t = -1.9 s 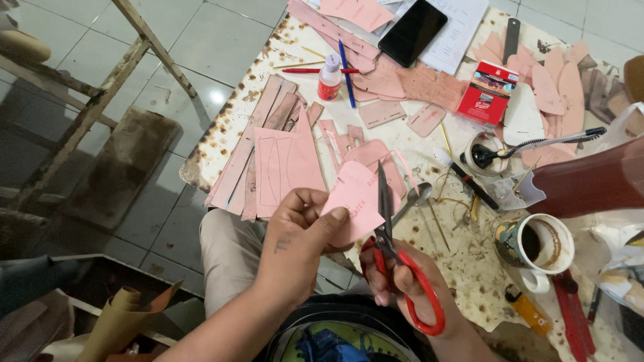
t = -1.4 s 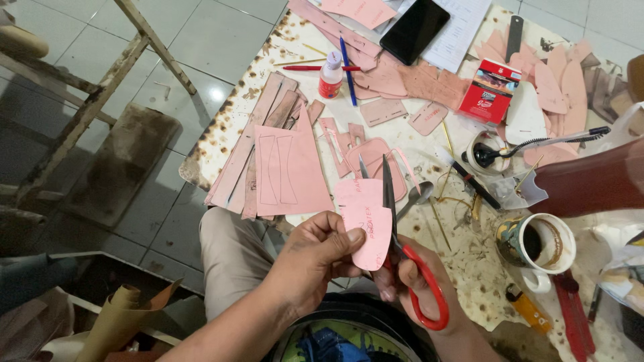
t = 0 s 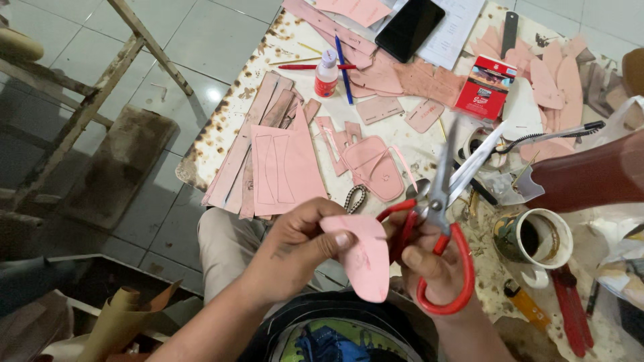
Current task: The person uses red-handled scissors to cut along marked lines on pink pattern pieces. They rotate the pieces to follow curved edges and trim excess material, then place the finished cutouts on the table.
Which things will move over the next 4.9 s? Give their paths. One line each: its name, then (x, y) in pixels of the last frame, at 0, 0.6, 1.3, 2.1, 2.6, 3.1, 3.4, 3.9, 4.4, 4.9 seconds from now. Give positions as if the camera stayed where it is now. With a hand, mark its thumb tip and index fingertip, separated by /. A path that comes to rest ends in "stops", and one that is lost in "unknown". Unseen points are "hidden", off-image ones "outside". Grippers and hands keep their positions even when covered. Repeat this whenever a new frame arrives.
red-handled scissors: (435, 217) (452, 212) (382, 268) (371, 254) stops
pink pattern piece with red writing: (362, 253) (337, 206) (334, 158) (359, 177) stops
left hand: (345, 235)/(350, 230) (315, 207)/(313, 202) (302, 177)/(304, 170) (325, 196)/(324, 192) stops
right hand: (413, 256)/(396, 217) (407, 242)/(415, 220) (387, 289)/(363, 271) (368, 269)/(360, 265) (366, 267)/(361, 265) (369, 268)/(362, 259) (370, 269)/(364, 260) (370, 266)/(367, 264) (375, 275)/(361, 262) (371, 268)/(362, 263)

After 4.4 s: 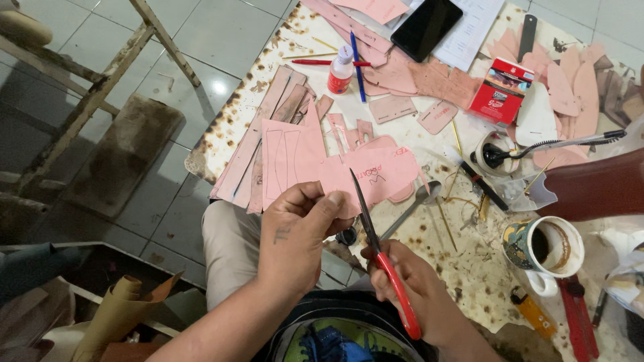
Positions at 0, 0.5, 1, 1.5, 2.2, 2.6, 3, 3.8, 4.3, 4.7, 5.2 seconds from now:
red-handled scissors: (378, 253) (377, 250) (378, 249) (376, 255) (394, 250) (401, 252) (398, 263) (450, 217) (450, 215) (450, 211) (455, 209)
pink pattern piece with red writing: (367, 177) (366, 176) (366, 176) (362, 180) (364, 185) (363, 197) (358, 212) (378, 245) (356, 203) (374, 230) (388, 225)
left hand: (333, 196)/(333, 192) (333, 195)/(333, 191) (332, 196)/(333, 191) (327, 187)/(324, 168) (338, 205)/(332, 206) (356, 225)/(355, 221) (350, 211)/(353, 202) (360, 233)/(369, 219) (343, 209)/(344, 201) (354, 220)/(358, 220) (371, 243)/(378, 240)
right hand: (381, 276)/(366, 262) (376, 269)/(367, 263) (376, 272)/(370, 257) (381, 272)/(374, 270) (414, 265)/(374, 260) (423, 270)/(379, 262) (413, 278)/(375, 268) (419, 254)/(408, 222) (415, 238)/(418, 214) (415, 241)/(409, 214) (417, 226)/(413, 223)

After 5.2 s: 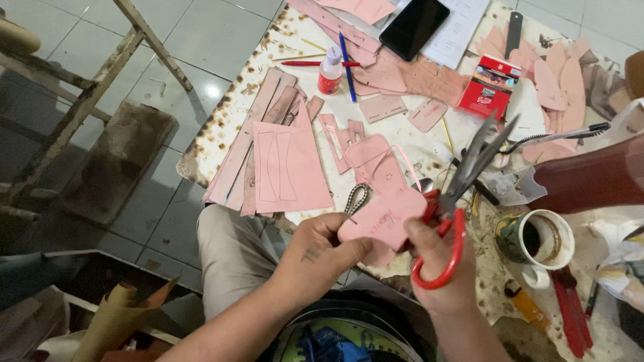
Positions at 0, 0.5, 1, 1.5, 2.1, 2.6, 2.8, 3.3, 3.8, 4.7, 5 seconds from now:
red-handled scissors: (447, 205) (398, 236) (381, 246) (380, 247) (379, 247) (382, 249) (387, 250) (397, 254) (408, 239) (439, 190) (450, 212)
pink pattern piece with red writing: (382, 223) (345, 181) (349, 190) (345, 190) (345, 190) (349, 202) (358, 205) (364, 221) (360, 214) (368, 234) (384, 248)
left hand: (366, 242)/(372, 238) (324, 198)/(333, 190) (332, 205)/(341, 202) (330, 207)/(340, 206) (331, 209)/(342, 209) (330, 202)/(326, 193) (342, 215)/(335, 213) (339, 209)/(337, 194) (334, 210)/(327, 202) (354, 228)/(358, 234) (366, 240)/(365, 247)
right hand: (410, 223)/(406, 220) (400, 253)/(376, 240) (377, 266)/(369, 253) (375, 264)/(364, 244) (374, 264)/(368, 258) (402, 276)/(365, 264) (402, 272)/(365, 263) (407, 265)/(369, 258) (401, 254)/(378, 248) (402, 227)/(409, 195) (411, 257)/(420, 219)

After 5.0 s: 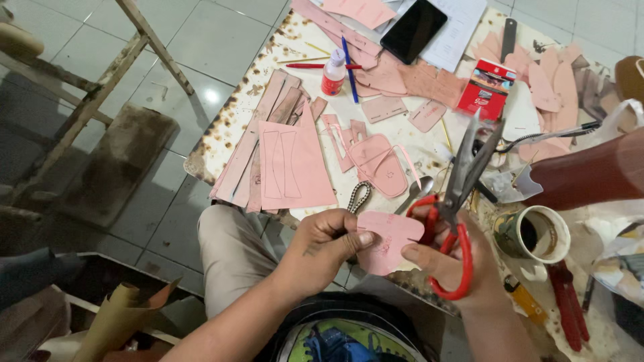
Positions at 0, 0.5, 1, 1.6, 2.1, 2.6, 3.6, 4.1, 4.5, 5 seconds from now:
red-handled scissors: (450, 209) (489, 199) (491, 165) (385, 165) (427, 167) (386, 234) (386, 238) stops
pink pattern piece with red writing: (387, 241) (455, 208) (457, 183) (415, 135) stops
rounded pink pattern piece with black outline: (378, 165) (378, 165) (378, 165) (375, 164) (408, 144) (365, 175) (341, 168) stops
thin pink offcut strip: (409, 163) (409, 163) (345, 129) (353, 120) stops
left hand: (369, 237)/(367, 244) (297, 182)/(278, 152) (336, 180)/(348, 167) (293, 174)/(297, 153) (312, 184)/(314, 165) (355, 196)/(361, 195) (349, 193)/(345, 181) (349, 194)/(345, 184) stops
right hand: (412, 253)/(420, 216) (465, 215)/(500, 204) (464, 193)/(497, 183) (394, 193)/(411, 168) (419, 178)/(446, 161) (363, 265)/(380, 224) (377, 257)/(373, 248) (384, 257)/(372, 243) (380, 259)/(375, 245) (378, 259)/(374, 249)

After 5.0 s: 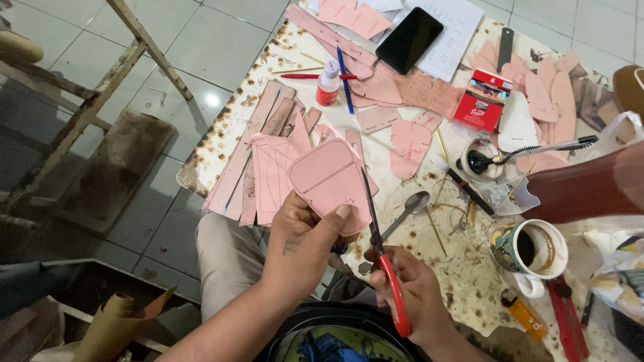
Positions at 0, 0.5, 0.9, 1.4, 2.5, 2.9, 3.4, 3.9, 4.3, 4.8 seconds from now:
rounded pink pattern piece with black outline: (331, 186) (331, 186) (326, 188) (339, 211) (339, 218) (340, 220) (339, 221) (343, 230) (347, 238) (346, 243)
left hand: (342, 210)/(340, 200) (343, 210)/(338, 201) (335, 195)/(338, 184) (349, 219)/(352, 206) (338, 207)/(340, 195) (339, 210)/(341, 198) (339, 210)/(339, 197) (342, 208)/(346, 188) (347, 212)/(351, 196) (349, 219)/(355, 201)
right hand: (373, 271)/(370, 260) (374, 272)/(370, 259) (366, 281)/(369, 270) (368, 280)/(365, 258) (365, 270)/(361, 248) (366, 269)/(363, 244) (367, 273)/(363, 251) (371, 271)/(367, 243) stops

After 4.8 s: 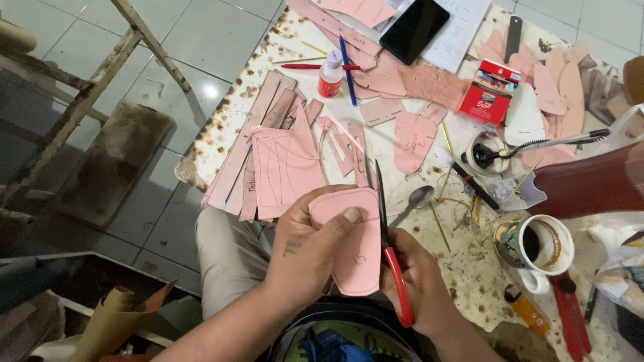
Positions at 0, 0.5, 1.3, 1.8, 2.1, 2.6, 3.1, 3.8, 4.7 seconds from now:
red-handled scissors: (386, 244) (390, 247) (390, 249) (392, 253) (393, 251) (394, 254) (396, 259) (397, 254) (387, 250)
rounded pink pattern piece with black outline: (349, 239) (349, 244) (346, 247) (343, 248) (343, 248) (339, 247) (335, 248) (332, 230) (329, 201)
left hand: (352, 214)/(357, 196) (353, 218)/(356, 199) (354, 221)/(357, 207) (356, 225)/(361, 213) (358, 227)/(361, 215) (356, 230)/(361, 225) (354, 234)/(358, 232) (328, 206)/(345, 193) (346, 213)/(356, 211)
right hand: (378, 266)/(371, 240) (381, 270)/(372, 250) (378, 273)/(373, 251) (381, 281)/(377, 256) (384, 281)/(379, 254) (385, 284)/(381, 256) (388, 292)/(390, 266) (390, 281)/(391, 262) (372, 274)/(372, 244)

